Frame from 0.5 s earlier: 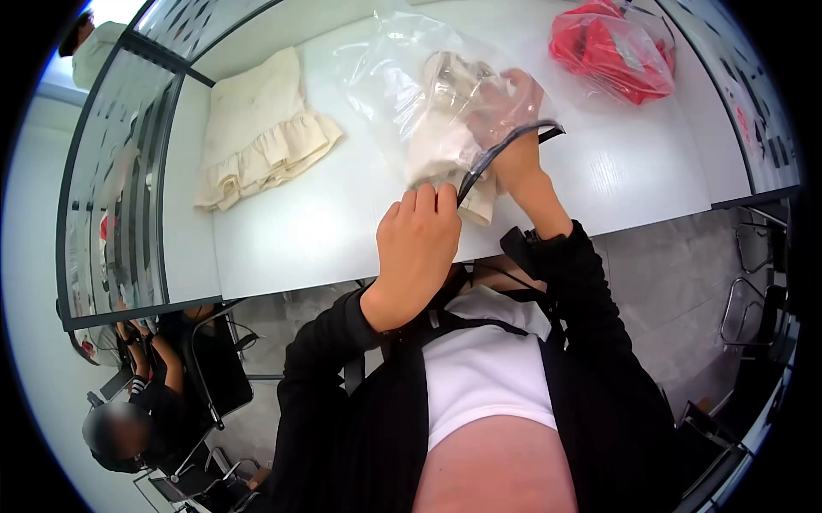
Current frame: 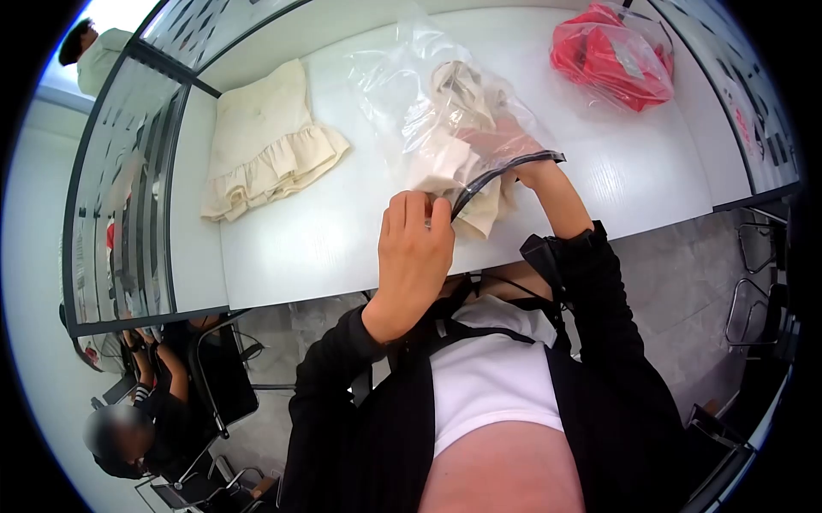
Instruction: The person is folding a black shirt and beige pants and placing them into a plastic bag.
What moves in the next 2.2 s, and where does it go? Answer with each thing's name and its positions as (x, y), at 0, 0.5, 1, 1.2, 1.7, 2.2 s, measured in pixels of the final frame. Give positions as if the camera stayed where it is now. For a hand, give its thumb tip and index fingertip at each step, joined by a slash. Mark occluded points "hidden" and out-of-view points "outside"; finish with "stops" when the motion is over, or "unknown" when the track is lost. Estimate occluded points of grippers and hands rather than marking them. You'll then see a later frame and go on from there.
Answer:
clear plastic zipper bag: (452, 119) (464, 125) (469, 116) (464, 100) (453, 107) (450, 110)
crumpled beige garment: (462, 144) (450, 117) (440, 100) (437, 92) (445, 101) (437, 103)
left hand: (436, 222)/(439, 212) (423, 230)/(426, 230) (437, 217)/(444, 200) (453, 201)/(456, 181) (495, 236)/(498, 232) (514, 227)/(516, 220)
right hand: (463, 133)/(468, 130) (472, 102)/(458, 95) (428, 125)/(421, 96) (417, 115)/(411, 87) (415, 90)/(416, 67) (371, 112)/(367, 82)

